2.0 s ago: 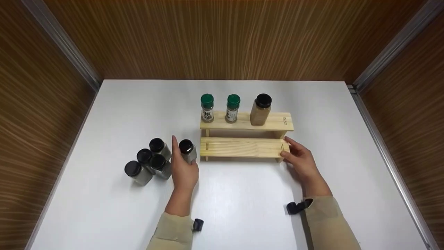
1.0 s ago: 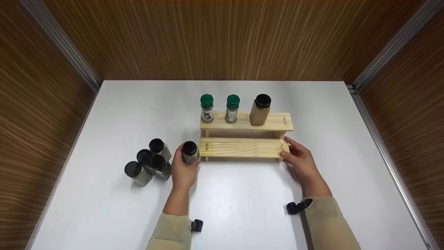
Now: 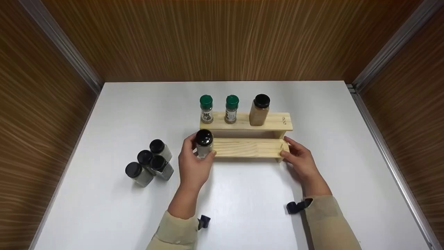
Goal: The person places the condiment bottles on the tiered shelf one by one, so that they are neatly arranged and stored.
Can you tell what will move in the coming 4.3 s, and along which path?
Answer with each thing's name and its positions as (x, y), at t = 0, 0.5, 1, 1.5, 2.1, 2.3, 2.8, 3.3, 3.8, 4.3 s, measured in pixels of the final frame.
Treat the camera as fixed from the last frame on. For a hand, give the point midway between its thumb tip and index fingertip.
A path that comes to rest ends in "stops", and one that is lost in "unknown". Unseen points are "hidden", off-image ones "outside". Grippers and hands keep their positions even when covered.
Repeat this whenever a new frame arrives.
black-capped jar of gray-beige spice: (204, 142) (231, 131) (255, 127) (278, 119) (290, 116) (293, 117) (289, 116) (290, 111) stops
left hand: (211, 140) (237, 131) (261, 126) (283, 119) (294, 118) (295, 117) (294, 117) (293, 112) (288, 112) (285, 112)

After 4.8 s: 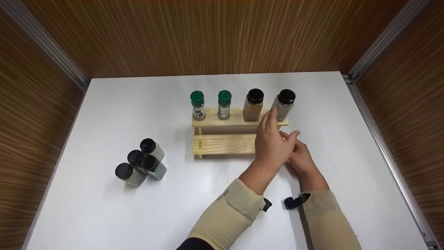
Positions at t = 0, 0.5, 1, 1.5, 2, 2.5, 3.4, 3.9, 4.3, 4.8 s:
black-capped jar of dark green herbs: (154, 167) (154, 167) (154, 167) (154, 166) (153, 165) (153, 164) (167, 161) (173, 163) stops
left hand: (290, 117) (271, 118) (217, 118) (172, 130) (167, 143) (168, 150) (174, 152) (178, 157) stops

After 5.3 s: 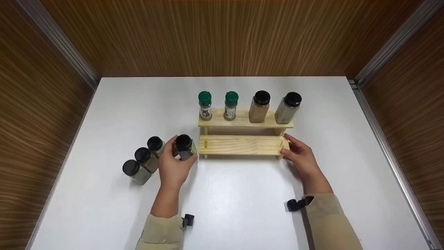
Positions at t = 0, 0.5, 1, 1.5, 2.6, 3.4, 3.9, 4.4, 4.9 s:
black-capped jar of dark green herbs: (185, 147) (195, 136) (201, 136) stops
left hand: (191, 145) (202, 134) (207, 134) (207, 135) (201, 143) (141, 168) (145, 172) (145, 171) (145, 168)

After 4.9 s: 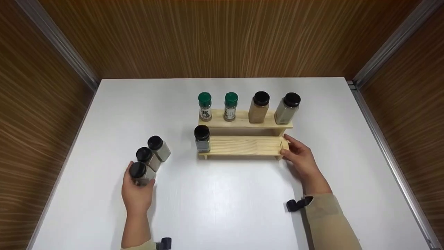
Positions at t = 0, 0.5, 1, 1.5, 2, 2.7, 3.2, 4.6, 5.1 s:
black-capped jar of gray spice: (142, 174) (145, 177) (161, 171) (180, 151) (203, 140) (224, 138) (232, 140) (229, 137) (229, 137)
left hand: (146, 169) (152, 174) (168, 168) (186, 149) (210, 138) (231, 136) (239, 137) (236, 134) (225, 135)

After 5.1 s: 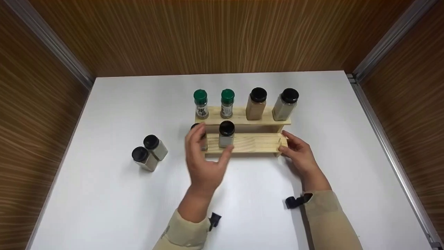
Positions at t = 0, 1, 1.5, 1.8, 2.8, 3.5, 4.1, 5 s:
black-capped jar of brown spice: (144, 159) (144, 159) (144, 158) (143, 158) (145, 157) (146, 160) (147, 152) (167, 136)
left hand: (221, 134) (142, 145) (146, 153) (143, 156) (154, 156) (154, 160) (157, 150) (177, 131)

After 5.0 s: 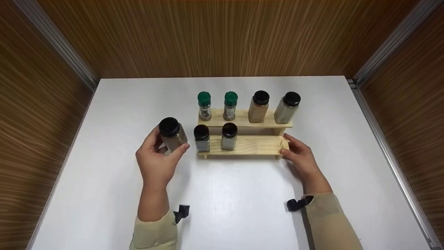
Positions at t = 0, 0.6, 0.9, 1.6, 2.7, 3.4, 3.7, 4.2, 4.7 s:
black-capped jar of brown spice: (173, 135) (208, 129) (225, 128) (258, 138) (259, 142) (258, 138) stops
left hand: (181, 132) (216, 126) (232, 125) (263, 136) (263, 141) (258, 140) (256, 142) (263, 148) (250, 145)

